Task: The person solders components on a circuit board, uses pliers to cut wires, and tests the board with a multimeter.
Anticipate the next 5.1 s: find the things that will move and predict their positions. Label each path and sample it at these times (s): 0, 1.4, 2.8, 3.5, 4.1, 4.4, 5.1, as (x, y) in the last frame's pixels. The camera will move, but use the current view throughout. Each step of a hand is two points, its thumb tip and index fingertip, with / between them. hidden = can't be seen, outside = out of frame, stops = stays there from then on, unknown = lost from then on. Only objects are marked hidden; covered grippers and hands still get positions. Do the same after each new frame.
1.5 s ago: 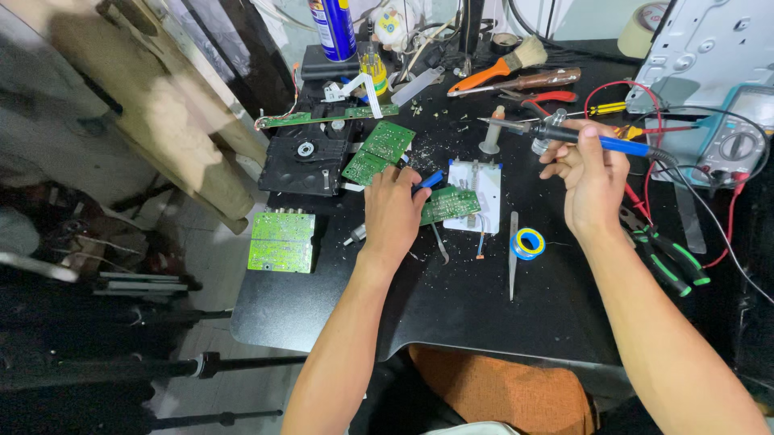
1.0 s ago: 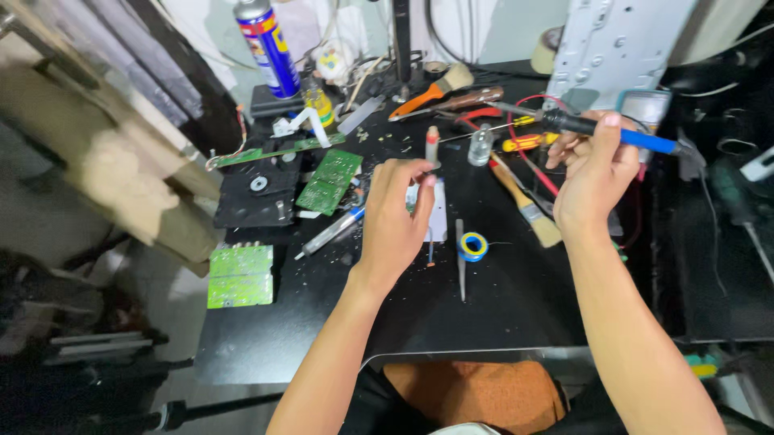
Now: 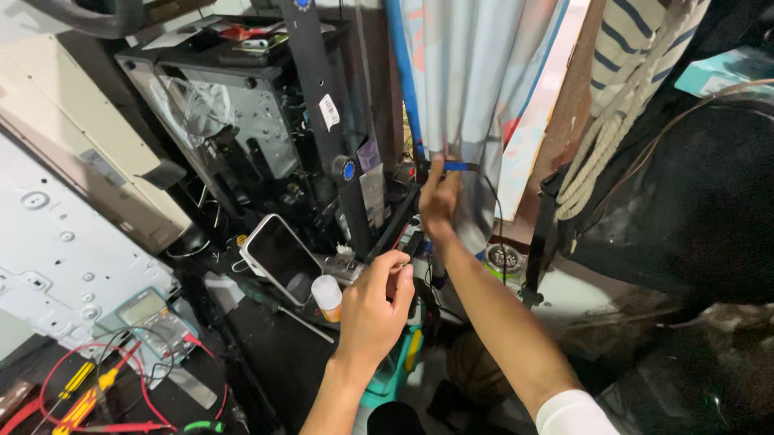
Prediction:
small green circuit board with jacks: (92, 420) (92, 420) (427, 217) (412, 190) (418, 176) (424, 178) (415, 167)
red-handled pliers: (479, 108) (479, 108) (479, 108) (479, 108) (479, 108) (479, 108) (483, 87)
left hand: (410, 271)/(403, 256) (498, 207)/(495, 194) (427, 243)/(423, 187) (418, 215)/(400, 160) (427, 202)/(401, 150) (431, 207)/(408, 151) (427, 196)/(403, 150)
right hand: (441, 155)/(441, 152) (572, 104)/(549, 115) (506, 177)/(506, 167) (573, 142)/(575, 137) (526, 143)/(527, 133) (510, 99)/(506, 90) (487, 118)/(494, 91)

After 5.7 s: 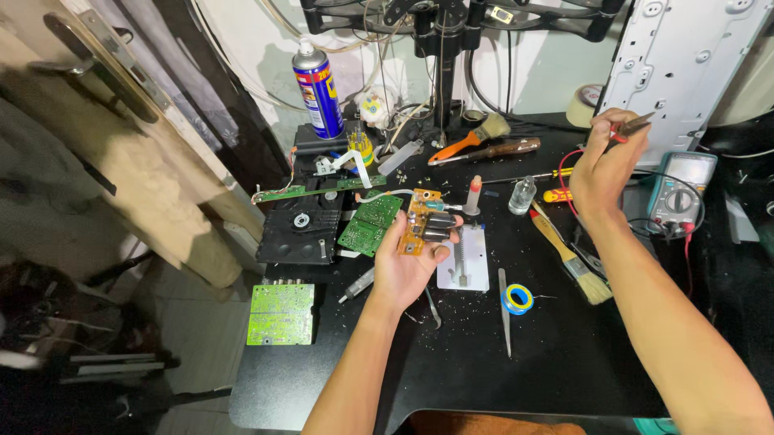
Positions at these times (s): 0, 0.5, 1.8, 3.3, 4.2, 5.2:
small green circuit board with jacks: (423, 222) (418, 219) (442, 244) (434, 244) (428, 242) (425, 245)
red-handled pliers: (629, 127) (493, 194) (503, 238) (490, 243) (486, 242) (482, 247)
left hand: (400, 211)/(439, 207) (396, 212)/(428, 204) (457, 265)/(438, 216) (423, 223)/(423, 230) stops
right hand: (602, 125)/(610, 122) (477, 198)/(481, 192) (486, 253)/(488, 250) (476, 260)/(477, 251) (469, 254)/(475, 247) (466, 262)/(469, 255)

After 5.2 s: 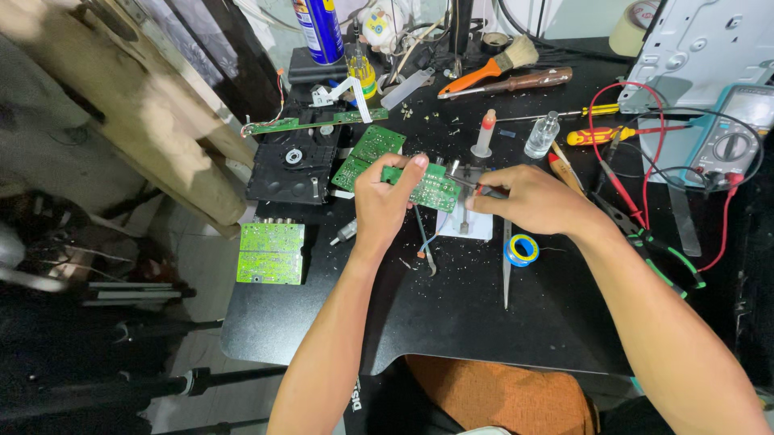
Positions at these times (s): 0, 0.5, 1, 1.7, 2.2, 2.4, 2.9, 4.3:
small green circuit board with jacks: (424, 186) (421, 175) (413, 161) (411, 161) (410, 161) (410, 161) (410, 162) (404, 156)
red-handled pliers: (484, 188) (482, 185) (475, 182) (469, 181) (468, 182) (468, 182) (469, 184) (473, 174)
left hand: (421, 161)/(420, 172) (404, 152)/(408, 155) (406, 151)/(406, 142) (399, 147)/(407, 138) (398, 148)/(406, 136) (398, 148)/(407, 138) (397, 147)/(408, 138) (395, 149)/(399, 136)
right hand: (470, 206)/(474, 198) (468, 204)/(475, 196) (458, 196)/(461, 192) (456, 198)/(460, 195) (454, 200)/(467, 209) (455, 201)/(467, 213) (454, 199)/(466, 202) (465, 182)/(469, 161)

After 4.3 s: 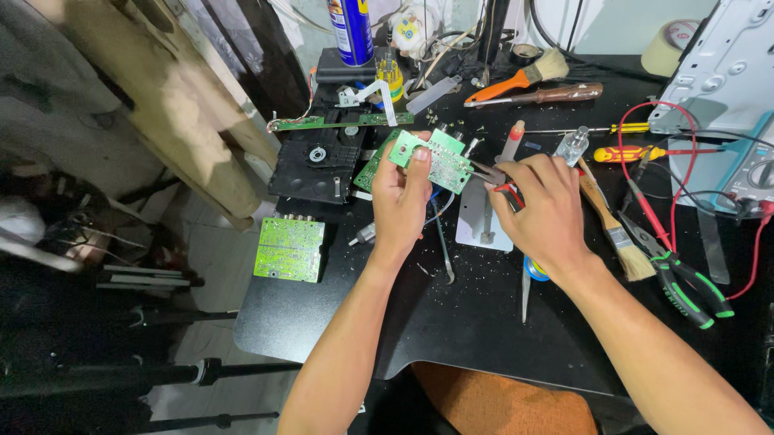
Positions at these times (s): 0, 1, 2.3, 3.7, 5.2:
right hand: (492, 191)/(499, 170) (495, 193)/(500, 170) (495, 192)/(498, 166) (483, 207)/(482, 196) (482, 201)/(486, 193)

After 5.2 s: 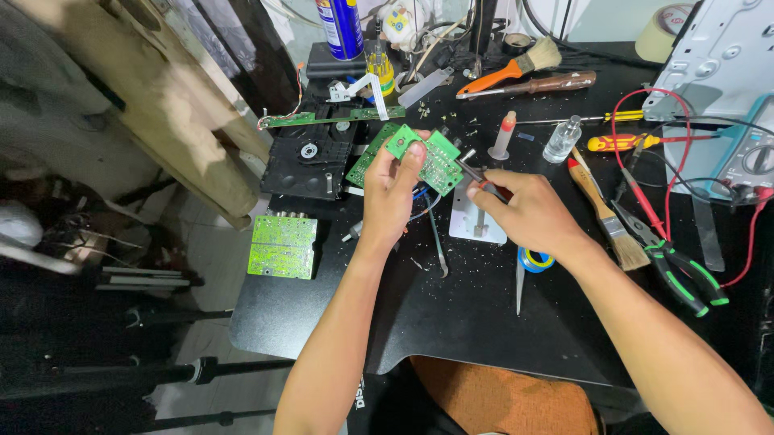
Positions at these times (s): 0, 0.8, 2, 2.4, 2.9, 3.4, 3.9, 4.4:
small green circuit board with jacks: (427, 158) (431, 161) (433, 145) (435, 145) (438, 144) (425, 139) (434, 144) (465, 170)
red-handled pliers: (487, 184) (488, 185) (493, 175) (493, 175) (497, 172) (509, 161) (516, 157) (527, 156)
small teal potentiometer: hidden hidden (471, 148) (473, 147) (477, 147) (482, 142) (491, 137) (510, 135)
left hand: (418, 149)/(427, 138) (421, 149)/(430, 138) (437, 156)/(432, 142) (436, 156)/(432, 142) (441, 157)/(438, 137) (427, 152)/(420, 130) (435, 156)/(431, 140) (465, 178)/(461, 169)
right hand: (476, 194)/(480, 185) (476, 200)/(475, 201) (478, 187)/(483, 180) (479, 185)/(485, 177) (485, 182)/(489, 172) (493, 171)/(501, 171) (500, 175)/(488, 174) (519, 169)/(491, 177)

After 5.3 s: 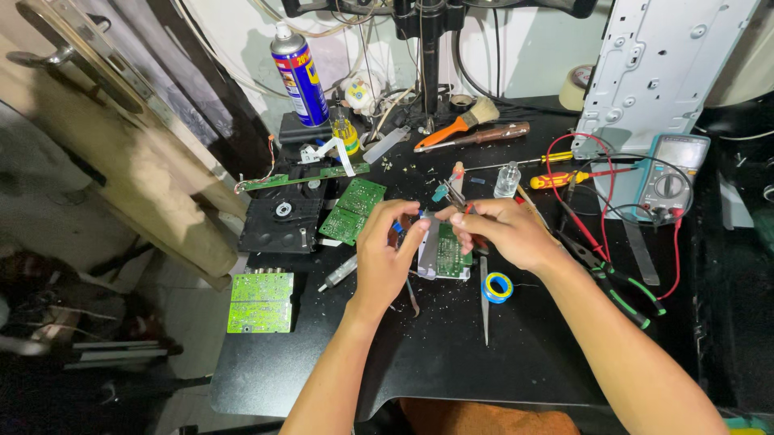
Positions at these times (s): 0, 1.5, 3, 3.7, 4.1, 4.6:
red-handled pliers: (464, 205) (449, 221) stops
small teal potentiometer: (441, 191) (422, 209) (408, 206) (412, 209) (412, 208) (408, 203)
left hand: (427, 225)/(416, 207) (418, 222)/(409, 213) (410, 219)/(399, 220) (413, 221)/(403, 225) (414, 222)/(403, 225) (410, 218)/(401, 215)
right hand: (458, 217)/(444, 226) (440, 235)/(455, 255) (443, 230)/(445, 210) (443, 234)/(448, 214) (443, 234)/(447, 214) (447, 229)/(447, 208)

